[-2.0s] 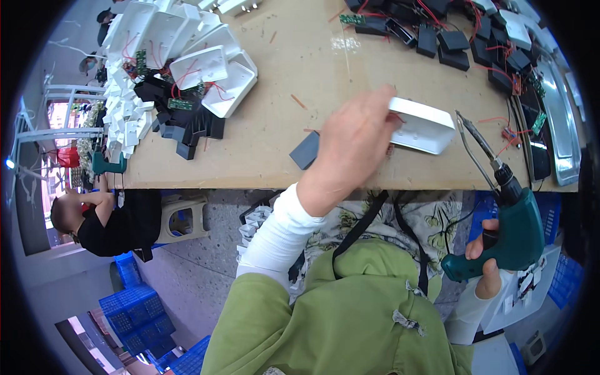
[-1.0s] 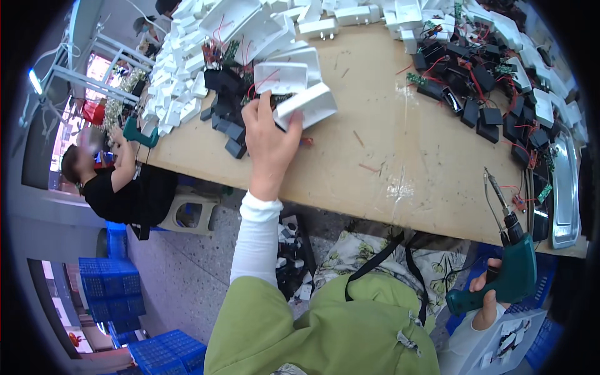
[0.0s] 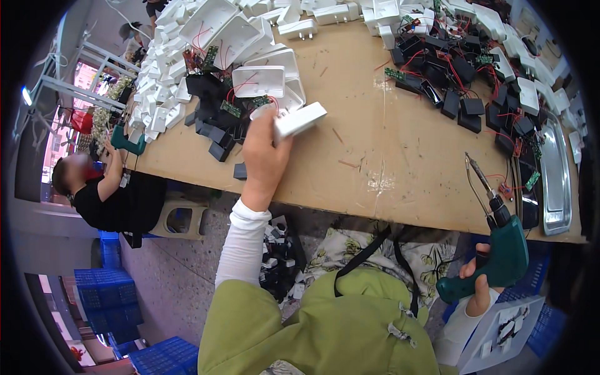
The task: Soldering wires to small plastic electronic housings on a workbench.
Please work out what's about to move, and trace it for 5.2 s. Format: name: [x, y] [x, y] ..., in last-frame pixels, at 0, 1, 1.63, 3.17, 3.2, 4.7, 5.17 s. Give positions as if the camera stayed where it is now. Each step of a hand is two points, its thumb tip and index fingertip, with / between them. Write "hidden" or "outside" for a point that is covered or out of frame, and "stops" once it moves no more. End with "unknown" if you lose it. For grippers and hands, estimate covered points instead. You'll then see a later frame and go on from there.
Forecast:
green soldering gun: [505, 251] [513, 245] [518, 239] [520, 261] [520, 258] [523, 253] [521, 258]
white plastic housing: [300, 120] [280, 129] stops
white plastic housing: hidden [379, 3] [365, 4] [440, 172] stops
black capacitor with wired circuit board: [431, 93] hidden hidden [439, 97] [432, 93] [363, 140] [367, 136]
left hand: [288, 135]/[286, 113] [395, 14]/[357, 1] [385, 21]/[355, 9] [408, 83]/[398, 80] [402, 75]/[393, 76] [399, 187]/[402, 185] [375, 158]/[378, 155]
right hand: [482, 276]/[498, 241] [494, 269]/[499, 237] [498, 263]/[507, 229] [499, 285]/[509, 249] stops

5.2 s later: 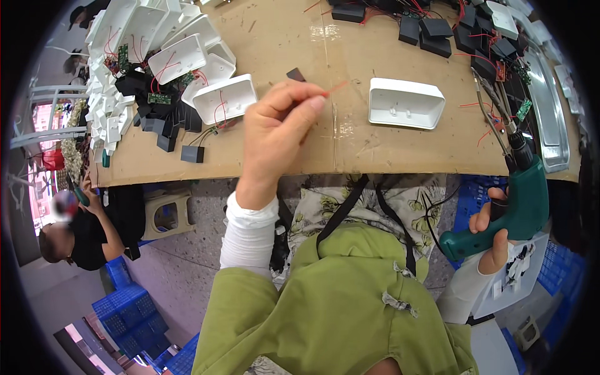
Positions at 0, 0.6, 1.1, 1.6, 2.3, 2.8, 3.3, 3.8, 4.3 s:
green soldering gun: [524, 199] [519, 207] [497, 224] [487, 217] [479, 213] [474, 207] [472, 200] stops
black capacitor with wired circuit board: [296, 76] [290, 123] stops
left hand: [315, 100]/[320, 96] [374, 144]/[381, 135] [371, 135]/[375, 127] [380, 106]/[382, 104] stops
right hand: [503, 232]/[510, 184] [494, 242]/[494, 189] [469, 257]/[471, 216] [454, 252]/[462, 210] [448, 245]/[463, 203] [444, 239]/[462, 197] [439, 235]/[457, 193] [438, 232]/[454, 194] [436, 232]/[449, 203]

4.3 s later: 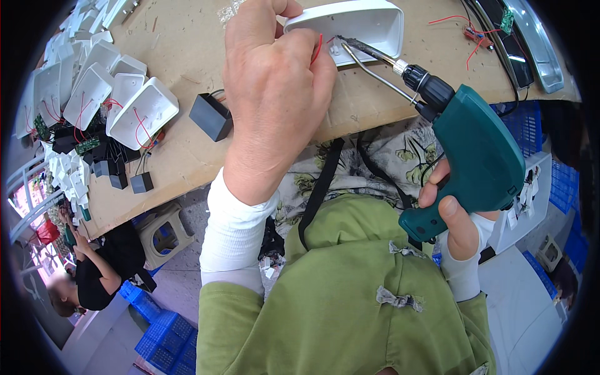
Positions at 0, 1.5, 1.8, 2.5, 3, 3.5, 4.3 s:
green soldering gun: [478, 142] [478, 142] [477, 142] [489, 155] [488, 154] [488, 152] [491, 157]
left hand: [315, 49]/[315, 43] [318, 47]/[316, 41] [317, 46]/[317, 41] [318, 44]/[316, 41] [321, 46]/[319, 42] [325, 47]/[323, 41] [315, 70]/[313, 45]
right hand: [440, 198]/[449, 152] [444, 201]/[451, 143] [440, 199]/[448, 143] [456, 210]/[467, 143] unknown

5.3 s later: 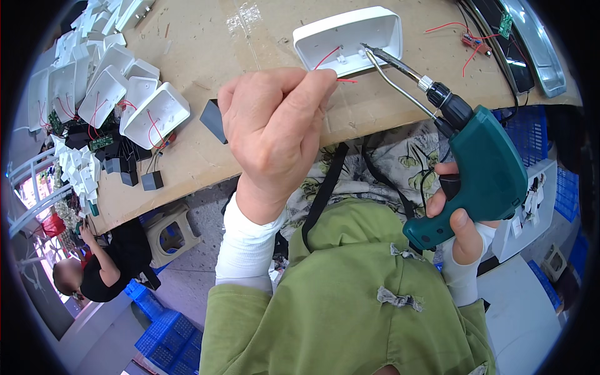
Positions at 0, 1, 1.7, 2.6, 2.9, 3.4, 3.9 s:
green soldering gun: [487, 159] [487, 151] [486, 138] [481, 132] stops
black capacitor with wired circuit board: [214, 121] [228, 119] stops
left hand: [322, 89]/[328, 75] [342, 39]/[332, 36] [323, 45]/[326, 41] [346, 35]/[337, 32] [344, 34]/[336, 34] [344, 36]/[339, 34] [343, 36]/[340, 30]
right hand: [456, 209]/[466, 150] [455, 205]/[467, 140] [453, 194]/[466, 128] [445, 188]/[454, 135] [446, 188]/[452, 141] [446, 188]/[451, 143] [446, 190]/[455, 137]

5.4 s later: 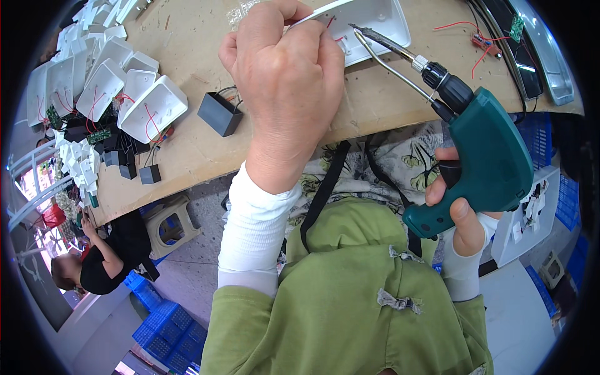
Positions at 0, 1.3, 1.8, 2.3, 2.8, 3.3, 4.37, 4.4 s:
green soldering gun: [490, 145] [491, 134] [489, 131] [496, 146] [512, 164] [514, 167] [526, 155] [525, 156]
white plastic housing: [354, 30] [345, 28] [345, 28] [343, 27] [346, 19] [289, 15] [126, 91] [127, 91]
black capacitor with wired circuit board: [220, 114] [218, 114] [220, 112] [219, 113] [219, 110] [216, 113] [157, 174] [158, 174]
left hand: [321, 35]/[325, 29] [350, 25]/[345, 24] [351, 24]/[348, 20] [349, 25]/[347, 22] [334, 34]/[333, 29] [332, 48]/[322, 12] [122, 102]/[108, 97] [125, 107]/[110, 101]
right hand: [455, 199]/[471, 134] [454, 191]/[471, 120] [446, 189]/[466, 122] [447, 197]/[468, 133] [461, 215]/[472, 148] [475, 212]/[481, 154] [498, 198]/[506, 134] [497, 197]/[506, 133]

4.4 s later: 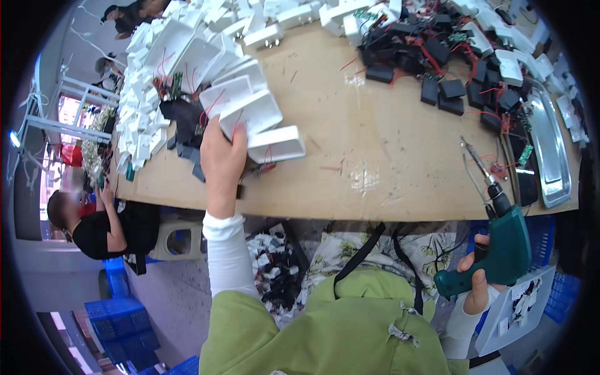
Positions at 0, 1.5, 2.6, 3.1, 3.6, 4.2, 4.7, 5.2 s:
green soldering gun: [506, 244] [526, 249] [540, 280] [541, 283] [540, 264] [526, 240] [520, 236] [515, 247]
white plastic housing: hidden [400, 141] [416, 160] stops
black capacitor with wired circuit board: [498, 172] hidden [503, 165] [507, 75] [376, 74] [356, 147] [345, 123] [352, 143]
left hand: [239, 123]/[225, 109] [377, 162]/[388, 155] [481, 158]/[496, 165] [501, 55]/[503, 56] [373, 50]/[375, 45] [360, 124]/[361, 120] [365, 171]/[370, 166] [393, 193]/[399, 184]
right hand: [483, 268]/[497, 231] [505, 278]/[503, 238] [519, 302]/[533, 269] [524, 298]/[534, 271] [520, 287]/[529, 255] [504, 274]/[513, 229] [501, 269]/[503, 225] [490, 284]/[490, 240]

